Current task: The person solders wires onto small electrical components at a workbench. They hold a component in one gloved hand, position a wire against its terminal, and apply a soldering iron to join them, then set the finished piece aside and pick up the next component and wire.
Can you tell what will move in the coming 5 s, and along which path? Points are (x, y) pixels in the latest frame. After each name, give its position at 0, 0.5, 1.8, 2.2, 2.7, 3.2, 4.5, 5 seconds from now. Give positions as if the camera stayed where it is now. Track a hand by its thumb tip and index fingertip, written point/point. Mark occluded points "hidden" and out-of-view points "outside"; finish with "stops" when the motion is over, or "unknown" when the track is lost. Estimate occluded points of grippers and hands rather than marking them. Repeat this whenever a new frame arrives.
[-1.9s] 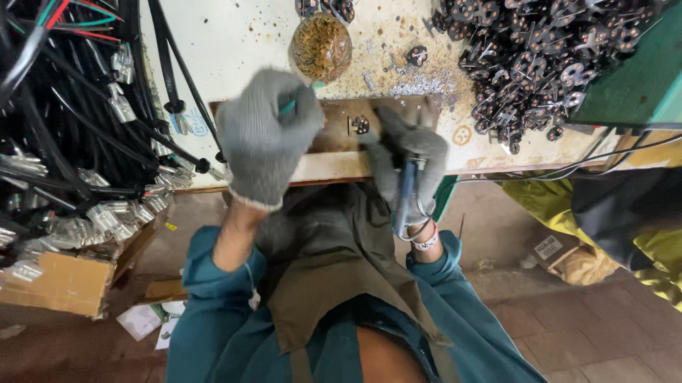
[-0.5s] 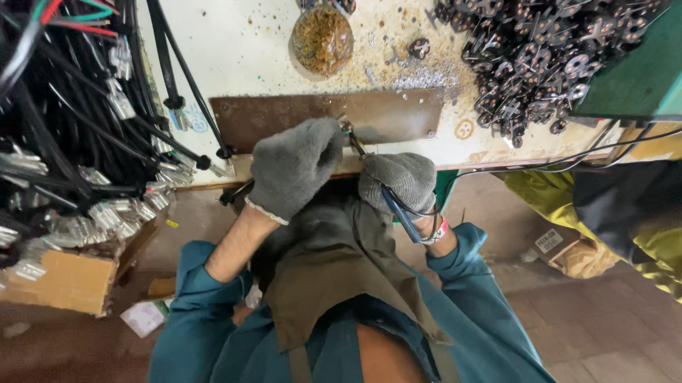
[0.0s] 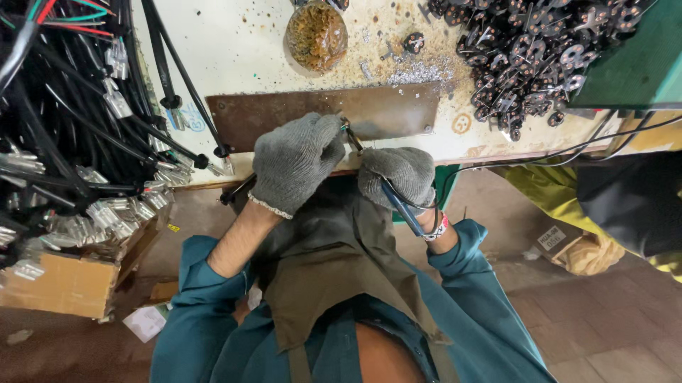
blue-handled soldering iron: (386, 188) (388, 185) (438, 187) (408, 169) (362, 190) (389, 176) (421, 164) (376, 171)
black cable with red and green wires: (247, 185) (248, 184) (241, 185) (243, 185) (319, 144) (317, 145) (305, 47) (322, 163)
small round black terminal component: (343, 123) (344, 125) (337, 127) (338, 130) (337, 125) (337, 121) (277, 7) (336, 136)
left hand: (339, 140)/(337, 124) (339, 144)/(337, 127) (332, 140)/(333, 127) (335, 146)/(332, 136) (332, 131)/(323, 129) (329, 154)/(321, 130) (309, 42)/(298, 45) (335, 169)/(331, 158)
right hand: (365, 168)/(368, 160) (364, 163)/(370, 157) (439, 160)/(455, 134) (372, 122)/(390, 111) (342, 167)/(350, 162) (343, 155)/(360, 152) (383, 132)/(423, 130) (348, 155)/(360, 137)

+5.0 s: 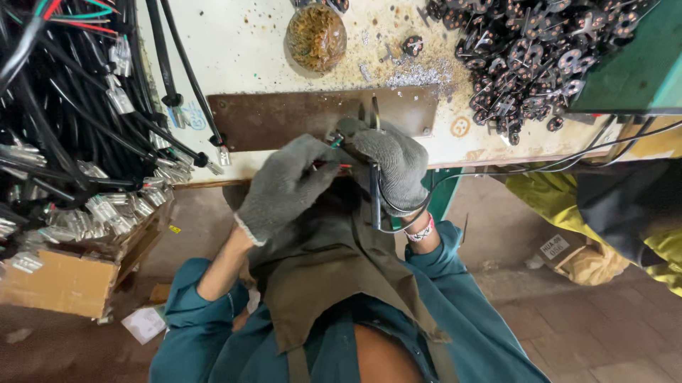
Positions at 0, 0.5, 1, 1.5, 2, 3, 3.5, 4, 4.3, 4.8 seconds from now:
blue-handled soldering iron: (376, 173) (379, 173) (381, 166) (394, 188) (388, 195) (386, 197) (385, 196) (463, 175) (441, 167) (406, 150)
black cable with red and green wires: (322, 165) (322, 147) (325, 144) (325, 141) (325, 154) (327, 155) (326, 151) (327, 156) (326, 156) hidden
small round black terminal component: (411, 46) (411, 46) (411, 46) (411, 46) (411, 46) (411, 46) (411, 46) (411, 46) (411, 46) (382, 94)
left hand: (334, 171)/(331, 161) (336, 146)/(328, 138) (334, 150)/(328, 136) (329, 141)/(327, 131) (340, 142)/(332, 139) (337, 145)/(332, 136) (338, 148)/(331, 136) (340, 147)/(334, 140) (338, 140)/(334, 134) (341, 135)/(338, 132)
right hand: (348, 158)/(360, 140) (344, 152)/(367, 139) (339, 150)/(363, 128) (372, 185)/(375, 166) (362, 183)/(366, 169) (365, 186)/(366, 178) (355, 179)/(361, 167) (445, 168)/(419, 166) (401, 131)/(418, 114) (385, 129)/(393, 116)

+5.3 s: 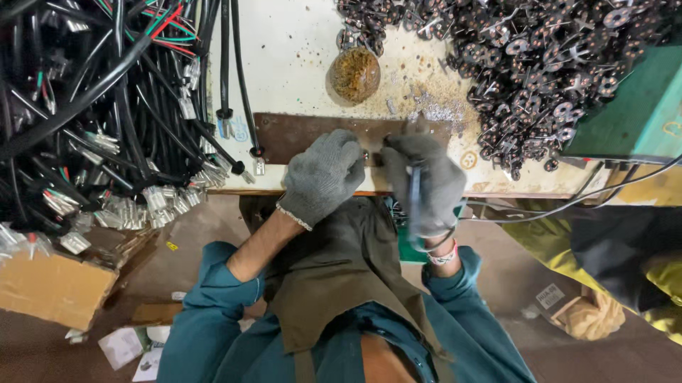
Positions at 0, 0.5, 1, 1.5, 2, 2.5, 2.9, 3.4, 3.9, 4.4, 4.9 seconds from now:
blue-handled soldering iron: (416, 183) (439, 212) (434, 220) (393, 187) (412, 185) (420, 181) (417, 184) (435, 220) (418, 216) (405, 209) (400, 219)
small round black terminal component: (364, 155) (363, 155) (365, 160) (361, 169) (357, 178) hidden hidden hidden hidden hidden hidden
black cable with red and green wires: (241, 80) (241, 80) (241, 80) (241, 80) (241, 80) (241, 80) (226, 59) (289, 124) (343, 179) (352, 181) (354, 188)
small round black terminal component: (377, 159) (390, 141) stops
left hand: (358, 159)/(354, 158) (355, 156)/(354, 153) (357, 163)/(355, 161) (354, 177)/(356, 161) (321, 188)/(322, 171) (325, 118)/(298, 87) (238, 104)/(222, 88) (356, 207)/(360, 207) (334, 189)/(332, 187) (342, 192)/(341, 183) (342, 199)/(342, 190)
right hand: (394, 157)/(404, 142) (410, 185)/(411, 191) (412, 194)/(421, 188) (366, 158)/(389, 152) (384, 157)/(414, 148) (397, 155)/(420, 148) (396, 152)/(417, 145) (407, 182)/(417, 159) (400, 185)/(394, 182) (362, 193)/(382, 182) (360, 209)/(381, 184)

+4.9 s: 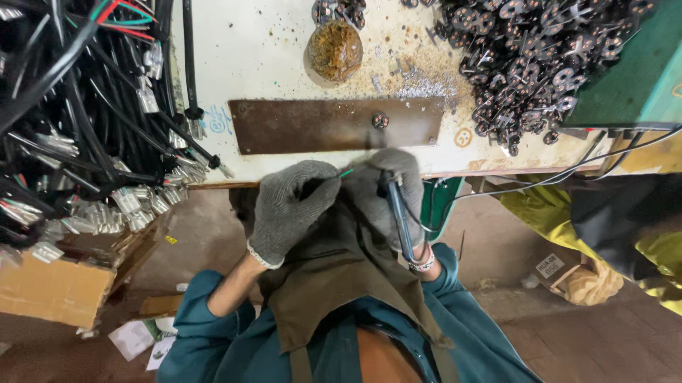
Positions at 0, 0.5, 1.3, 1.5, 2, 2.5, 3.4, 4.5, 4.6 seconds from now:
blue-handled soldering iron: (394, 202) (411, 190) (403, 177) (410, 175) (384, 179) (398, 198) (393, 197) stops
black cable with red and green wires: (341, 176) (359, 181) (297, 97) (290, 99) (319, 146) (246, 186) stops
small round black terminal component: (379, 120) (379, 120) (376, 130) (375, 130) (353, 139) stops
left hand: (333, 186)/(333, 176) (353, 179)/(350, 177) (310, 96)/(304, 94) (307, 92)/(300, 92) (333, 148)/(328, 139) (340, 156)/(337, 138) (347, 150)/(344, 137) stops
right hand: (352, 194)/(372, 168) (368, 171)/(393, 158) (364, 148)/(397, 140) (377, 147)/(405, 141) (349, 152)/(378, 141) (376, 185)/(379, 174) (374, 177)/(375, 172) (365, 172)/(370, 166) (369, 171)/(379, 163)

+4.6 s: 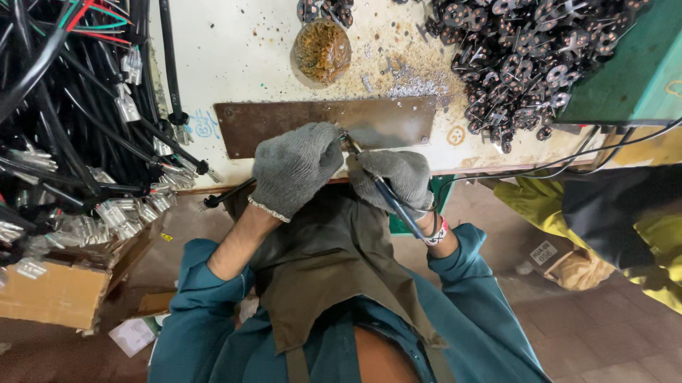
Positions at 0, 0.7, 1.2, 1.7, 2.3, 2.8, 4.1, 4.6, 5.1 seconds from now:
blue-handled soldering iron: (385, 190) (417, 186) (389, 176) (369, 212) (397, 182) (401, 178) (401, 181) (406, 180) (374, 181)
black cable with red and green wires: (237, 189) (236, 189) (235, 187) (244, 195) (335, 156) (324, 160) (347, 158) (298, 49) (322, 169)
small round black terminal component: (342, 134) (340, 137) (339, 134) (337, 131) (341, 130) (338, 133) (350, 142) (275, 11) (326, 143)
left hand: (339, 149)/(337, 133) (335, 147)/(334, 141) (335, 141)/(327, 138) (332, 134)/(328, 137) (336, 167)/(334, 160) (334, 164)/(332, 161) (342, 167)/(341, 166) (299, 52)/(286, 52) (326, 173)/(323, 163)
right hand: (362, 169)/(372, 160) (393, 147)/(400, 143) (352, 145)/(374, 138) (344, 181)/(351, 174) (350, 163)/(381, 148) (356, 164)/(375, 152) (357, 166)/(383, 152) (368, 152)/(401, 146) (341, 168)/(364, 152)

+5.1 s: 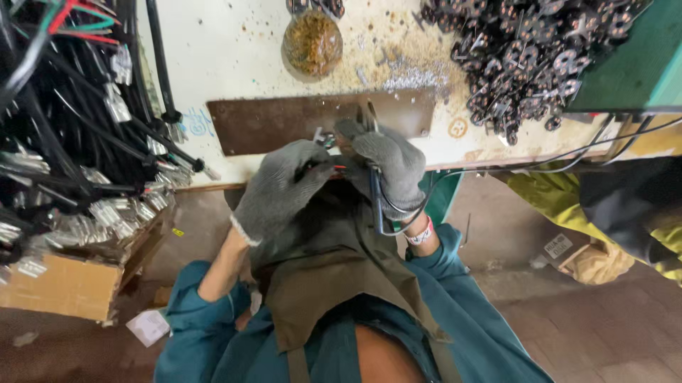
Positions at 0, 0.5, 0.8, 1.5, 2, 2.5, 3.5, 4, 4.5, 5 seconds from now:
blue-handled soldering iron: (376, 176) (374, 174) (382, 170) (377, 167) (394, 189) (392, 190) (383, 199) (383, 192) (421, 168) (424, 163)
black cable with red and green wires: (322, 165) (331, 171) (336, 141) (326, 142) (327, 143) (240, 191) stops
small round black terminal component: (325, 138) (335, 136) (343, 134) (345, 137) (341, 133) (342, 135) (344, 140) (344, 133) stops
left hand: (326, 169)/(323, 158) (333, 168)/(331, 155) (337, 144)/(332, 136) (334, 141)/(330, 130) (334, 142)/(330, 134) (337, 145)/(332, 142) (341, 152)/(338, 140) (338, 143)/(334, 137) (334, 142)/(334, 138) (332, 138)/(332, 134)
right hand: (342, 163)/(365, 147) (339, 157)/(358, 143) (351, 144)/(367, 129) (337, 153)/(365, 132) (368, 177)/(371, 162) (368, 168)/(370, 164) (365, 175)/(366, 165) (358, 177)/(360, 164) (402, 154)/(413, 134) (408, 106)/(420, 107)

